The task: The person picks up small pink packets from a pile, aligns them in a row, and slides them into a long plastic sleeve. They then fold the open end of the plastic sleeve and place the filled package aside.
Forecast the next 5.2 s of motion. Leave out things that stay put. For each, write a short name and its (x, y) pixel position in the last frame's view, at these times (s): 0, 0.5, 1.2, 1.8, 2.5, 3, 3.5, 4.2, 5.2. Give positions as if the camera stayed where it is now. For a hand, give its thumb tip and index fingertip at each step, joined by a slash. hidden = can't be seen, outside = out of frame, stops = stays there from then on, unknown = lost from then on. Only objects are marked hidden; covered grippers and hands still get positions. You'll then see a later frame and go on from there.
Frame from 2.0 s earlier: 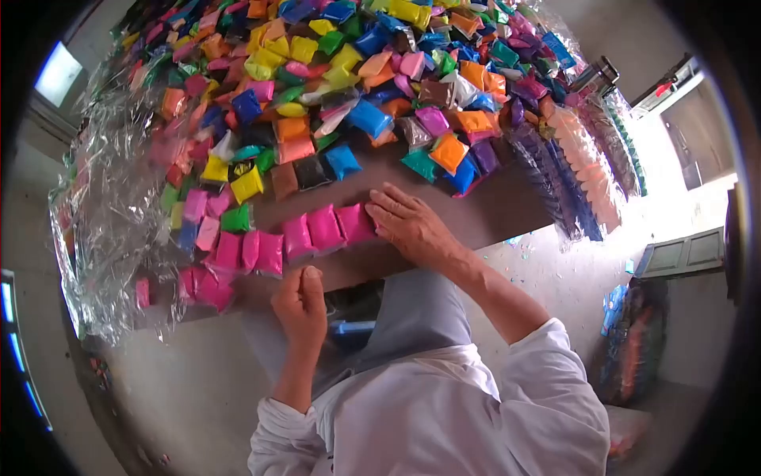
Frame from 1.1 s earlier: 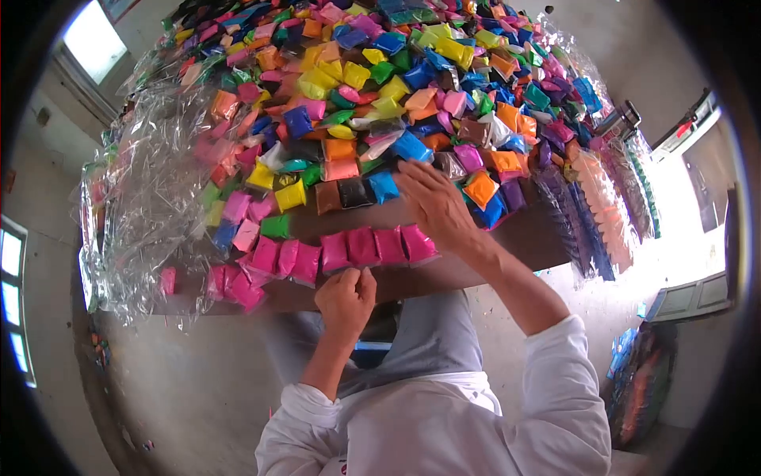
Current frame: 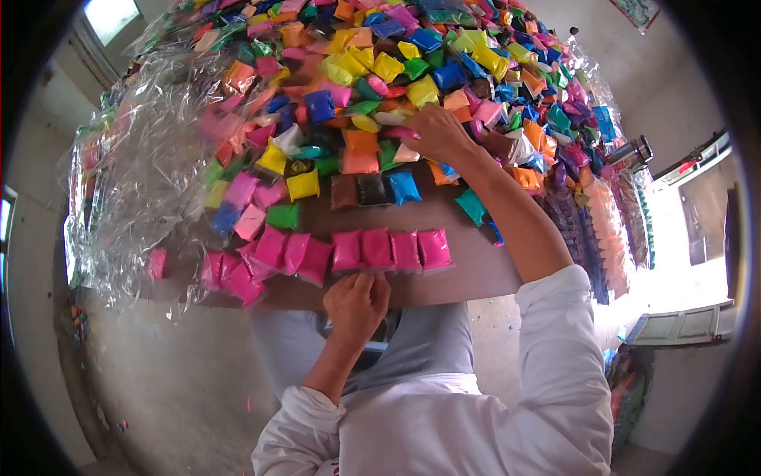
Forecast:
small pink packet: (402, 132) (417, 230) (395, 314) (406, 325) (453, 294) (465, 250) (468, 253) (469, 252) (456, 256)
left hand: (378, 273)/(372, 290) (364, 281)/(374, 295) (394, 322)/(402, 322) (398, 328)/(402, 342) (414, 329)/(409, 348) (390, 333)/(388, 352) (395, 332)/(393, 351) (372, 336)/(371, 353) (348, 330)/(348, 345)
right hand: (404, 137)/(405, 124) (435, 225)/(427, 225) (407, 316)/(395, 308) (411, 311)/(401, 311) (452, 283)/(451, 272) (474, 239)/(478, 221) (476, 273)/(472, 253) (466, 277)/(464, 257) (383, 272)/(379, 254)

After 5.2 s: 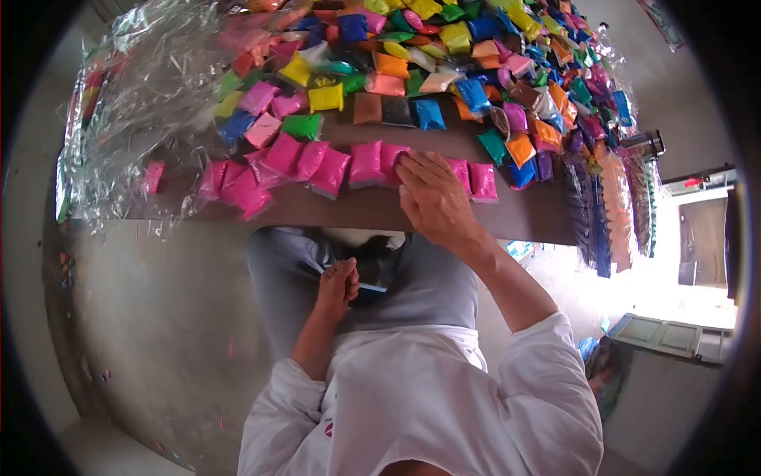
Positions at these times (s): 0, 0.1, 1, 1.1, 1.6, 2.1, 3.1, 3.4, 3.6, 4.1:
left hand: (352, 258)/(350, 275) (346, 257)/(345, 272) (344, 254)/(345, 266) (344, 254)/(345, 266) (341, 254)/(343, 266) (315, 257)/(321, 271) (286, 189)/(288, 190) (275, 214)/(275, 213) (253, 218)/(252, 219) (249, 212)/(250, 210)
right hand: (405, 188)/(403, 168) (411, 187)/(408, 167) (489, 196)/(487, 176) (482, 191)/(478, 169) (436, 194)/(431, 173) (383, 182)/(373, 161) (319, 180)/(299, 157) (290, 172)/(271, 151) (271, 176)/(250, 163) (260, 191)/(242, 180)

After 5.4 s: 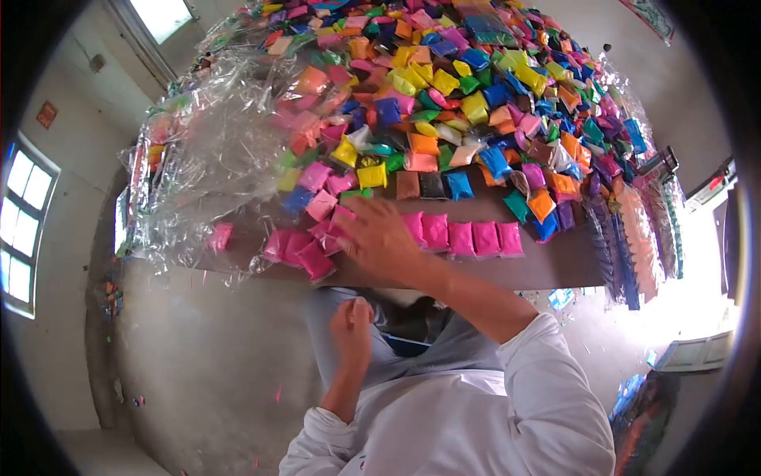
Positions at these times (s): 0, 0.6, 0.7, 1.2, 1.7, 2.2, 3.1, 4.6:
long clear plastic sleeve: hidden (287, 114) (288, 113) (323, 149) (339, 114) (346, 105) (529, 125) (449, 313)
heap of clear plastic sleeves: (220, 161) (220, 161) (220, 161) (222, 156) (239, 132) (250, 103) (243, 128) (342, 225)
left hand: (358, 301)/(367, 310) (365, 322)/(371, 333) (362, 322)/(369, 332) (373, 320)/(378, 331) (307, 189)/(310, 204) (282, 121)/(299, 134) (214, 119)/(245, 131) (437, 304)/(447, 309)
right hand: (343, 241)/(338, 214) (326, 112)/(329, 107) (332, 108)/(334, 100) (389, 172)/(393, 166) (381, 123)/(373, 133) (378, 135)/(379, 135) (555, 167)/(543, 173) (488, 353)/(482, 335)

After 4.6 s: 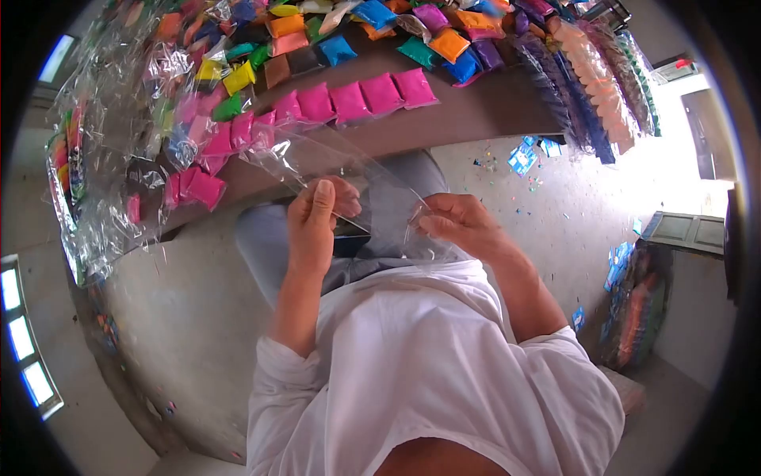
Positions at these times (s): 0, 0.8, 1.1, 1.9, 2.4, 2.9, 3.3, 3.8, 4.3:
long clear plastic sleeve: (351, 190) (353, 166) (358, 167) (434, 150) (451, 148) (463, 161) (444, 180) (432, 154) (378, 211)
left hand: (323, 182)/(344, 185) (291, 181)/(315, 180) (306, 183)/(331, 184) (425, 238)/(410, 194) (394, 213)/(395, 200) (374, 209)/(380, 207) (366, 222)/(370, 219) (301, 209)/(326, 209) (354, 221)/(386, 201)
right hand: (420, 229)/(410, 209) (467, 176)/(459, 152) (464, 189)/(460, 169) (419, 204)/(447, 209) (409, 243)/(424, 232) (539, 178)/(559, 169) (507, 137)/(512, 80) (522, 162)/(526, 153) (434, 211)/(443, 204)

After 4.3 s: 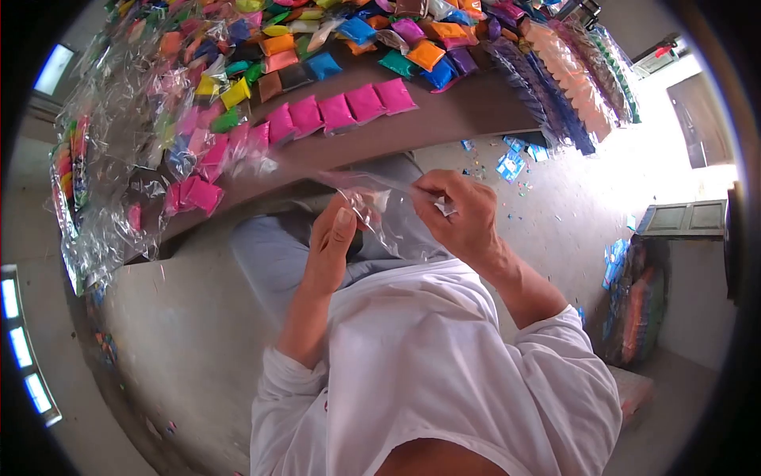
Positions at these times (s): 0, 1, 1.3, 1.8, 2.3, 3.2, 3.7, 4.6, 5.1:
long clear plastic sleeve: (363, 202) (395, 176) (372, 179) (368, 174) (391, 175) (375, 176) (364, 176) (327, 154) (360, 224)
left hand: (339, 210)/(371, 196) (354, 215)/(364, 224) (358, 211)/(369, 227) (365, 205)/(362, 208) (338, 197)/(353, 219) (383, 194)/(372, 194) (332, 193)/(345, 216) (301, 205)/(323, 216) (290, 210)/(315, 205)
right hand: (414, 200)/(421, 191) (439, 182)/(431, 184) (417, 202)/(414, 162) (407, 192)/(409, 188) (441, 154)/(426, 163) (399, 185)/(401, 178) (439, 133)/(429, 147) (441, 179)/(432, 174) (477, 181)/(444, 185)

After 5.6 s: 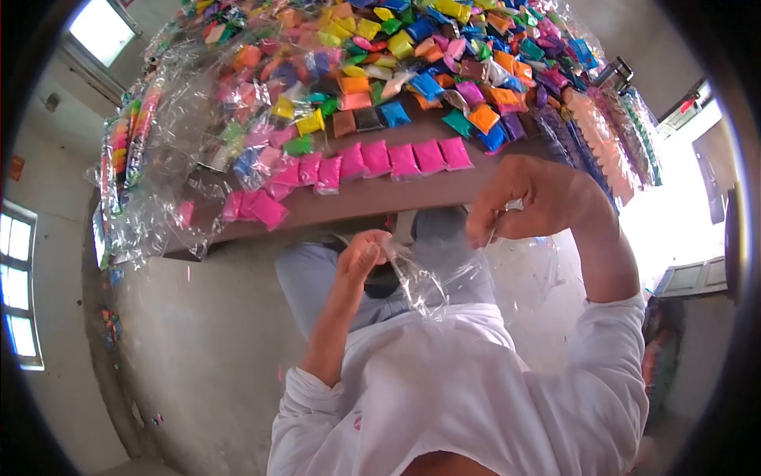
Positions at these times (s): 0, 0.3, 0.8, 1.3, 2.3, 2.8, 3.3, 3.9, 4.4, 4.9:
long clear plastic sleeve: (446, 271) (439, 242) (441, 235) (453, 236) (436, 241) (432, 236) (443, 212) (438, 228) (431, 238) (432, 239)
left hand: (371, 249)/(384, 236) (392, 253)/(409, 245) (397, 245)/(422, 240) (350, 220)/(363, 228) (356, 238)/(354, 233) (363, 238)/(367, 238) (363, 244)/(364, 235) (363, 246)/(365, 240) (356, 236)/(357, 231) (343, 234)/(351, 232)
right hand: (500, 231)/(477, 236) (489, 188)/(475, 188) (499, 189)/(493, 191) (519, 171)/(510, 159) (513, 204)/(504, 195) (497, 210)/(500, 201) (505, 212)/(502, 221) (513, 211)/(511, 203) (515, 223)/(501, 189) (461, 164)/(447, 139)

